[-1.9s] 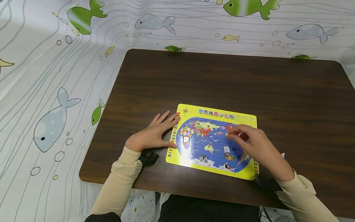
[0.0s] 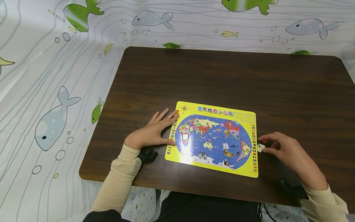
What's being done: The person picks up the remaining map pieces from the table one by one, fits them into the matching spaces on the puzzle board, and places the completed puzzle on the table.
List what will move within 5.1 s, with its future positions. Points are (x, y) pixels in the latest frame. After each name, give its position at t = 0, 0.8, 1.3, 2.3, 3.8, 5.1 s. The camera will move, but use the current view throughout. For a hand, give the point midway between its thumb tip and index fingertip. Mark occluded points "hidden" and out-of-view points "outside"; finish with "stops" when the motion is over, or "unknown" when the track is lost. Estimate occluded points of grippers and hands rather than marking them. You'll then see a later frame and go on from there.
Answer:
yellow-green Australia puzzle piece: (261, 147) (259, 147) (260, 147) (260, 146) (261, 143) (236, 136)
right hand: (260, 147) (259, 146) (261, 146) (263, 148) (263, 144) (241, 138)

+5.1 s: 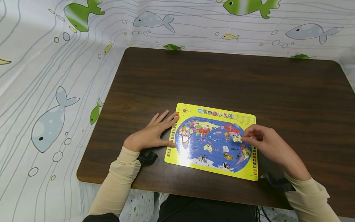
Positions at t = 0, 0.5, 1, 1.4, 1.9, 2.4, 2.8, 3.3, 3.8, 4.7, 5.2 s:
yellow-green Australia puzzle piece: (237, 139) (227, 136) (220, 134) (215, 137) (211, 141) (209, 146) stops
right hand: (241, 140) (230, 137) (224, 136) (220, 137) (215, 142) (212, 149) (210, 151) (210, 150) (207, 149) (226, 150) (242, 147)

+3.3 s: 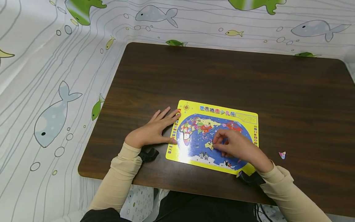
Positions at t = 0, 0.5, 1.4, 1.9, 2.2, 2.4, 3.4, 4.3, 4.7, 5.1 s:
right hand: (211, 148) (209, 147) (228, 148) (244, 146) (251, 146) (257, 147) (286, 147) (281, 153) stops

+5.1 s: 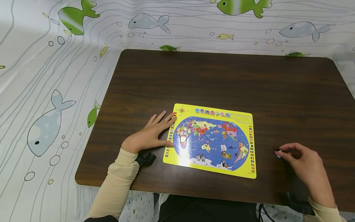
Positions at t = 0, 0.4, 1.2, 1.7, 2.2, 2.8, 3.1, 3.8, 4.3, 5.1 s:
pink and blue puzzle piece: (278, 154) (276, 154) (258, 146) (233, 144) (222, 139) (212, 140) (208, 141) (201, 141) (193, 144) (184, 145)
right hand: (279, 152) (277, 151) (261, 145) (235, 142) (223, 138) (213, 139) (210, 140) (202, 141) (193, 142) (183, 142)

